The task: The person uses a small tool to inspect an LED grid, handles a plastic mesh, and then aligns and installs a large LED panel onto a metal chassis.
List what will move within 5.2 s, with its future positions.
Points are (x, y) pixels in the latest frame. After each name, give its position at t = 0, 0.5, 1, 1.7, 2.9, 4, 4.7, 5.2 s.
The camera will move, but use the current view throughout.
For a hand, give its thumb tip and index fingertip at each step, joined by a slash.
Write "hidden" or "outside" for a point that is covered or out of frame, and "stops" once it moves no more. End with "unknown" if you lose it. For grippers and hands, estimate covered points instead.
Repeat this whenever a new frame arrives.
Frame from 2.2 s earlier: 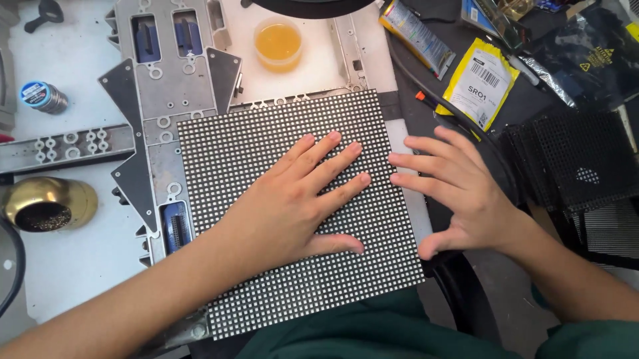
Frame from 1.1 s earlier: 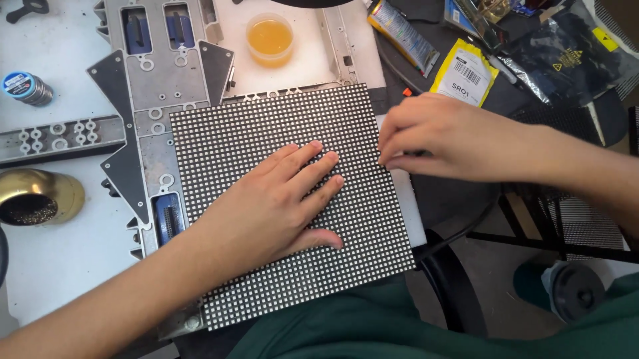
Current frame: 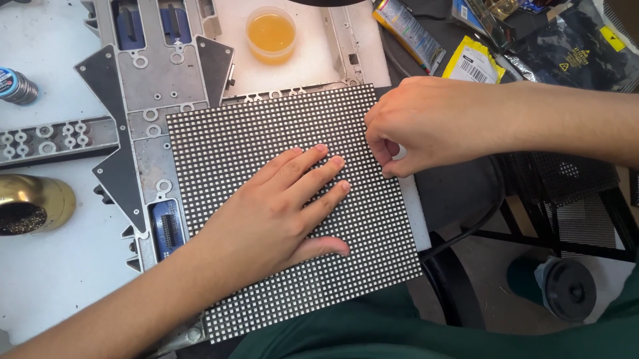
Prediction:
left hand: (349, 254)/(346, 184) (353, 253)/(346, 186) (380, 250)/(362, 185) (378, 248)/(365, 182) (378, 248)/(367, 182) (379, 252)/(375, 181) (382, 246)/(375, 177) (382, 241)/(373, 175)
right hand: (387, 170)/(397, 166) (390, 170)/(398, 167) (391, 169)/(401, 163) (390, 168)/(402, 157) (392, 170)/(402, 158) (416, 184)/(399, 177) (421, 189)/(399, 172) (417, 176)/(407, 171)

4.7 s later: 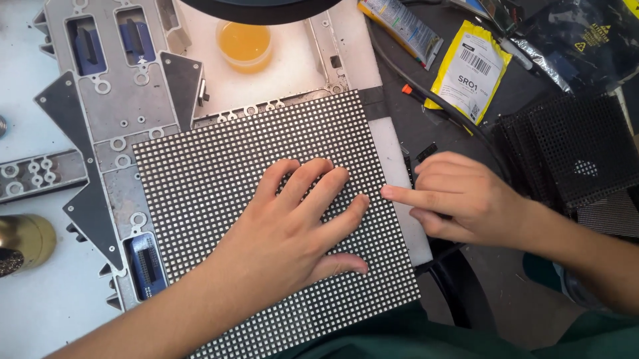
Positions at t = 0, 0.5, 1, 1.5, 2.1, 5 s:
left hand: (370, 273)/(359, 199) (370, 267)/(356, 198) (370, 264)/(353, 192) (328, 212)/(322, 185) (303, 207)/(295, 154) outside
right hand: (414, 205)/(388, 188) (406, 194)/(396, 187) (398, 201)/(383, 191) (390, 192)/(384, 193) (390, 192)/(385, 191) unknown

